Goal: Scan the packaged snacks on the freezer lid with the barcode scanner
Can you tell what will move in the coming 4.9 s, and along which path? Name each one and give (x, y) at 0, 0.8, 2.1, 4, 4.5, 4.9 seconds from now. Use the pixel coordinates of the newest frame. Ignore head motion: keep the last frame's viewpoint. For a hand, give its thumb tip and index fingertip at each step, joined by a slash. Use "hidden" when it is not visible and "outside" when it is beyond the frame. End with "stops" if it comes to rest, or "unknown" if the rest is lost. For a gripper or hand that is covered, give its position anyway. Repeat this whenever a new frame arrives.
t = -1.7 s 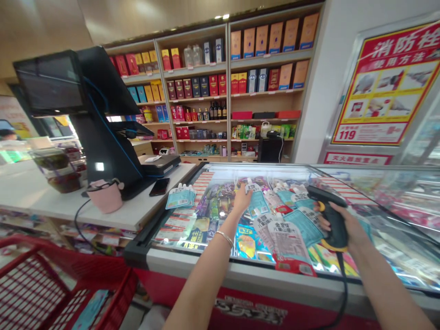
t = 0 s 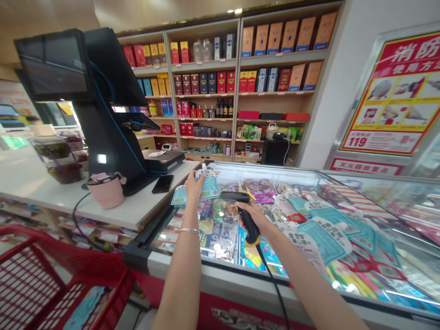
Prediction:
black and yellow barcode scanner: (245, 215) (244, 216) (253, 200) (300, 214) (302, 215) (290, 208)
teal spouted pouch: (208, 185) (205, 188) (182, 194) stops
left hand: (204, 175)/(200, 174) (201, 177)/(197, 176) (240, 202)/(239, 203) (225, 180)/(222, 179) (225, 180)/(223, 180) (218, 174)/(215, 175)
right hand: (236, 202)/(236, 208) (236, 202)/(234, 207) (248, 184)/(244, 195) (290, 206)/(285, 210) (292, 205)/(287, 210) (280, 196)/(274, 202)

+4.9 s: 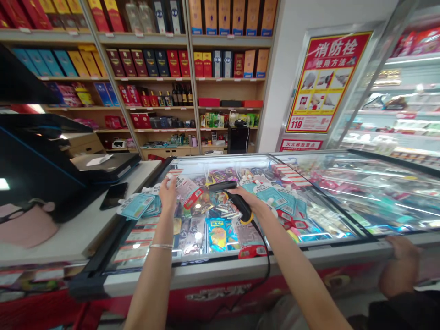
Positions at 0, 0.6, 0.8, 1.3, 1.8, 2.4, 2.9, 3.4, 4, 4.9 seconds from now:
black and yellow barcode scanner: (236, 199) (191, 213) (191, 213) (193, 210) (228, 204) (287, 198) (292, 203) (284, 200) (242, 200) (217, 196)
red and white spouted pouch: (188, 192) (146, 202) (149, 205) (144, 216) (129, 242) stops
red and white spouted pouch: hidden hidden hidden hidden hidden hidden (244, 197) (233, 189) (196, 182) hidden
left hand: (174, 178)/(174, 177) (135, 190)/(121, 189) (146, 195)/(139, 192) (144, 193)/(138, 192) (145, 189)/(140, 189) (240, 196)/(236, 191) (245, 193)/(236, 189) (230, 189)/(227, 185) (191, 179)/(188, 176) unknown
right hand: (228, 191)/(225, 196) (182, 204)/(182, 207) (182, 207)/(183, 209) (186, 203)/(186, 206) (221, 196)/(221, 203) (278, 188)/(273, 194) (288, 196)/(280, 199) (275, 191)/(272, 197) (232, 194)/(231, 195) (208, 189)/(208, 194)

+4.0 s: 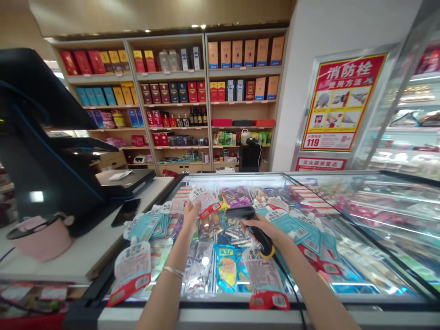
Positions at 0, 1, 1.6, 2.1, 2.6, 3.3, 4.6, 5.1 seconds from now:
black and yellow barcode scanner: (254, 228) (226, 223) (196, 245) (196, 246) (235, 223) (330, 243) (310, 239) (233, 228)
red and white spouted pouch: (206, 203) hidden (153, 215) (153, 215) (149, 215) (150, 219) stops
red and white spouted pouch: hidden hidden hidden hidden hidden (254, 220) (244, 202) (165, 206)
right hand: (243, 220)/(242, 221) (217, 213)/(216, 219) (186, 233)/(186, 240) (187, 233)/(186, 242) (227, 212)/(224, 221) (321, 230)/(313, 233) (297, 223)/(289, 233) (226, 215)/(221, 225)

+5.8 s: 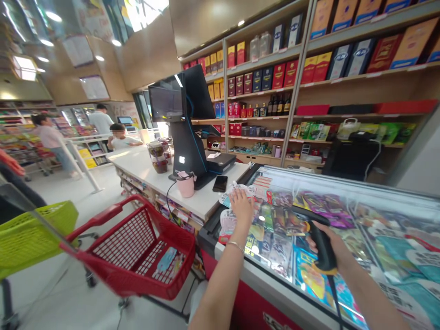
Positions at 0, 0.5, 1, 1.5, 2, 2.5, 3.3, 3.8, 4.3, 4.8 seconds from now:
black and yellow barcode scanner: (320, 239) (380, 239) outside outside outside outside (401, 260) (303, 238) (306, 241) (351, 248)
red and white spouted pouch: (399, 321) (399, 321) (399, 321) (396, 313) (370, 230) (365, 224) (260, 187) (250, 194) stops
left hand: (252, 197)/(243, 189) (256, 196)/(248, 188) (359, 240)/(338, 230) (403, 285)/(384, 269) (351, 205)/(343, 204) (346, 200)/(336, 199) (247, 182)/(244, 181) (241, 195)/(239, 190) (246, 198)/(240, 190) (243, 197)/(234, 189)
right hand: (310, 222)/(308, 230) (371, 220)/(358, 224) outside outside outside outside (392, 239)/(369, 239) (297, 224)/(291, 227) (297, 226)/(291, 227) (336, 228)/(336, 237)

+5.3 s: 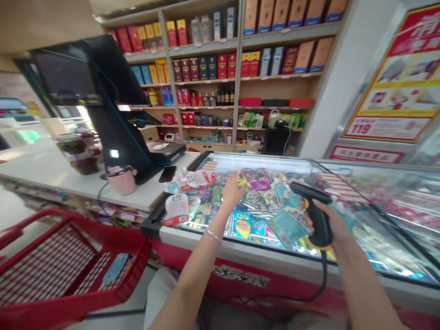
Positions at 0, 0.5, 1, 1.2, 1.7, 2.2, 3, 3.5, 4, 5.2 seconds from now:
black and yellow barcode scanner: (316, 214) (376, 242) (368, 240) (366, 238) (339, 226) (301, 205) (234, 196) (237, 197) (276, 195) (353, 223)
teal spouted pouch: hidden (282, 190) (287, 189) (294, 189) (266, 176) (241, 170) (203, 181) stops
left hand: (243, 184)/(238, 172) (286, 193)/(275, 191) (293, 190)/(290, 194) (281, 177)/(282, 180) (256, 167)/(256, 170) (231, 161)/(232, 162) (206, 178)/(199, 174) (202, 177)/(198, 171) (203, 170)/(199, 162) (276, 181)/(276, 182)
right hand: (311, 200)/(303, 208) (376, 228)/(357, 227) (369, 227)/(354, 228) (360, 224)/(347, 227) (329, 215)/(327, 223) (296, 194)/(289, 199) (232, 187)/(228, 191) (236, 187)/(231, 191) (274, 184)/(267, 189) (355, 213)/(336, 213)

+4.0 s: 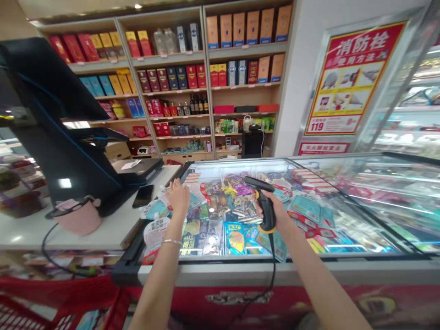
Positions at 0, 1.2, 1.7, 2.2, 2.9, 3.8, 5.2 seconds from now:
black and yellow barcode scanner: (265, 203) (334, 216) (334, 219) (333, 216) (238, 198) (228, 210) (235, 207)
teal spouted pouch: hidden (268, 186) (264, 183) (264, 183) (168, 191) (172, 198) (170, 198)
left hand: (185, 186)/(179, 179) (262, 186)/(261, 186) (259, 185)/(258, 187) (258, 185)/(257, 185) (167, 194)/(161, 190) (176, 198)/(174, 193) (180, 195)/(175, 186)
right hand: (261, 191)/(255, 198) (334, 206)/(318, 209) (330, 209)/(315, 212) (332, 207)/(318, 208) (238, 191)/(231, 192) (227, 202)/(222, 204) (229, 199)/(228, 202)

